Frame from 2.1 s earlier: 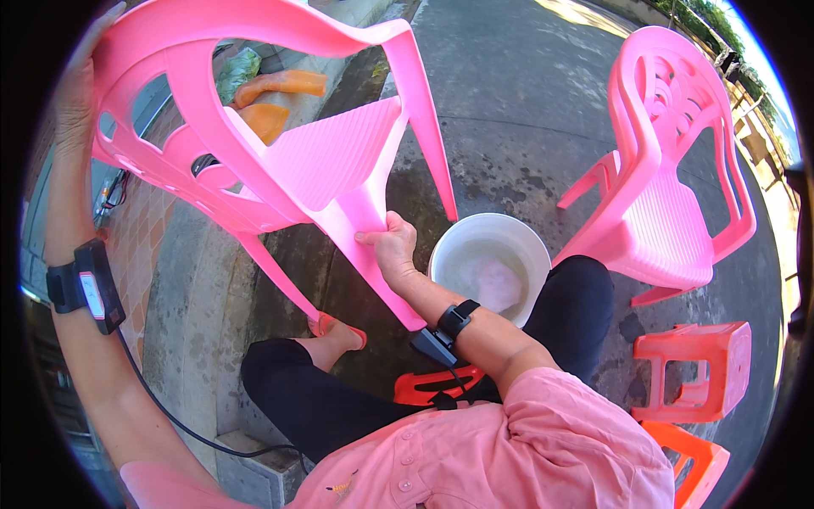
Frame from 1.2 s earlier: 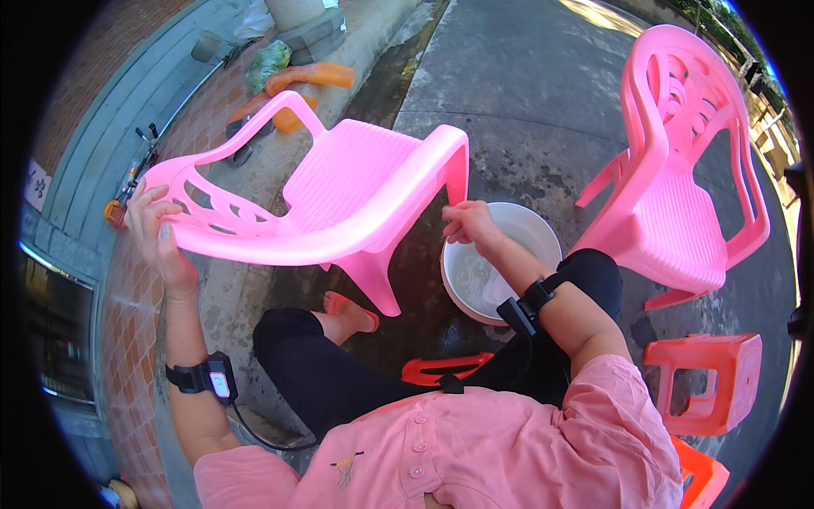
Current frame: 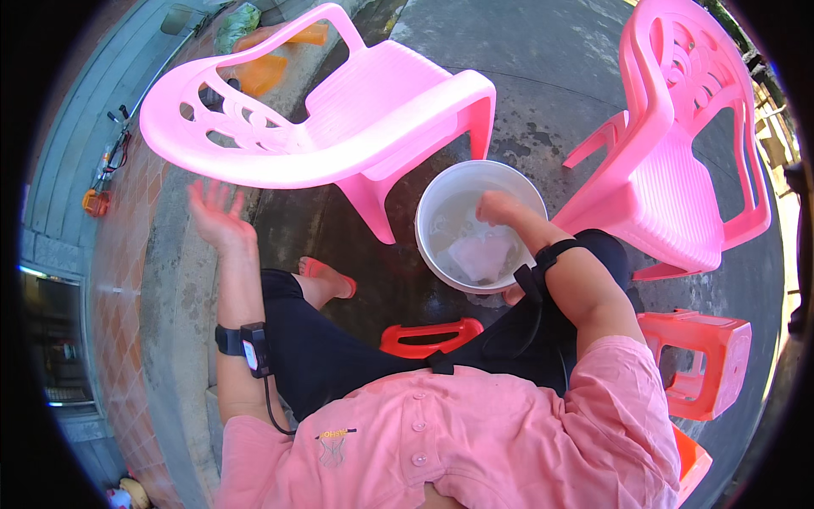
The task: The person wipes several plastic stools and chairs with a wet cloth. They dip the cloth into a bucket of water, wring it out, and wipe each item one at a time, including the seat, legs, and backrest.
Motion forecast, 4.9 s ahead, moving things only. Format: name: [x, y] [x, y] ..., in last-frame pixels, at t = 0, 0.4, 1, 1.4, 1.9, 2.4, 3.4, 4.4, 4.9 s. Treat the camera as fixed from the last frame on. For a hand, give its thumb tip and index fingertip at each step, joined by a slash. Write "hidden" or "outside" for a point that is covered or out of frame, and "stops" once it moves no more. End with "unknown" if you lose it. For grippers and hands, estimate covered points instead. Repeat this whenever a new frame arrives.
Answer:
pale lilac cloth: [481, 255] [471, 270] [482, 244] [519, 231] [555, 229] [504, 238] [527, 306] [425, 241] [472, 260]
left hand: [197, 184]/[202, 179] [395, 237]/[398, 241] [429, 210]/[438, 231] [466, 179]/[492, 194] [463, 160]/[505, 177] [486, 206]/[470, 214] [461, 234]/[458, 225] [447, 237]/[451, 208] [449, 252]/[444, 234]
right hand: [481, 217]/[482, 217] [480, 275]/[480, 275] [490, 219]/[486, 213] [495, 193]/[486, 185] [501, 168]/[483, 167] [472, 190]/[470, 188] [500, 177]/[498, 169] [437, 231]/[423, 226] [460, 192]/[435, 189]

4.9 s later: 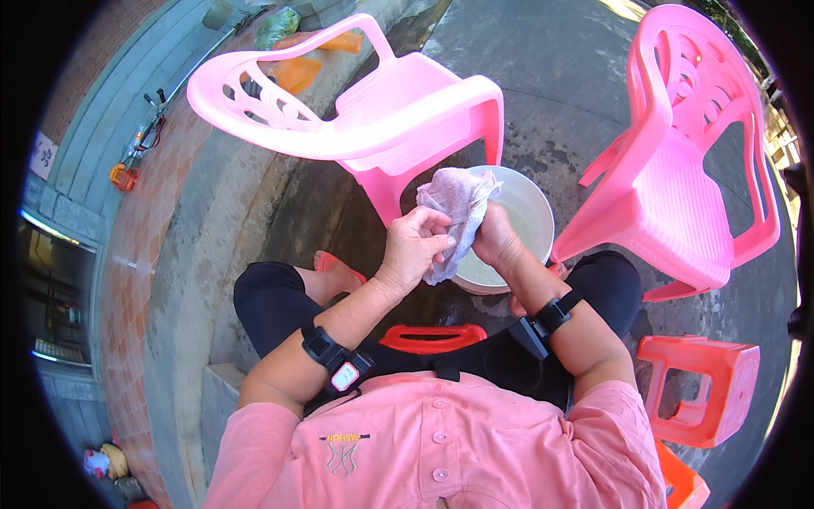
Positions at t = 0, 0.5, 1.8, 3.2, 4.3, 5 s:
pink plastic armchair: [379, 112] [379, 112] [362, 109] [373, 117] [353, 105] [371, 98]
pale lilac cloth: [455, 214] [448, 211] [361, 144] [446, 42] [487, 127] [399, 98]
left hand: [452, 241]/[449, 224] [391, 193]/[392, 192] [225, 99]/[237, 99] [340, 147]/[345, 160] [318, 140]/[305, 133] [329, 139]/[329, 137]
right hand: [468, 188]/[446, 185] [468, 192]/[459, 180] [340, 170]/[340, 136] [438, 57]/[432, 39] [473, 129]/[471, 130] [370, 125]/[368, 121]

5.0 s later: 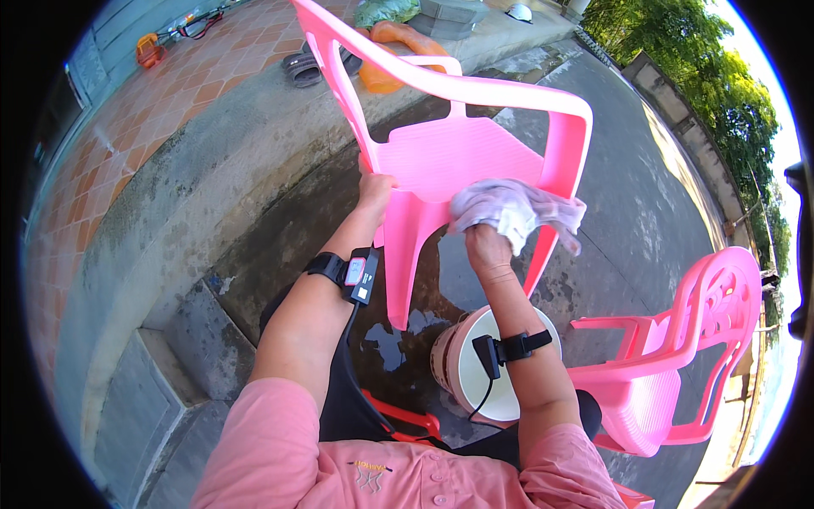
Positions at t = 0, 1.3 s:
pale lilac cloth: [511, 211] [406, 301]
left hand: [394, 181]/[393, 177] [395, 167]/[379, 156]
right hand: [465, 217]/[465, 211] [406, 278]/[401, 275]

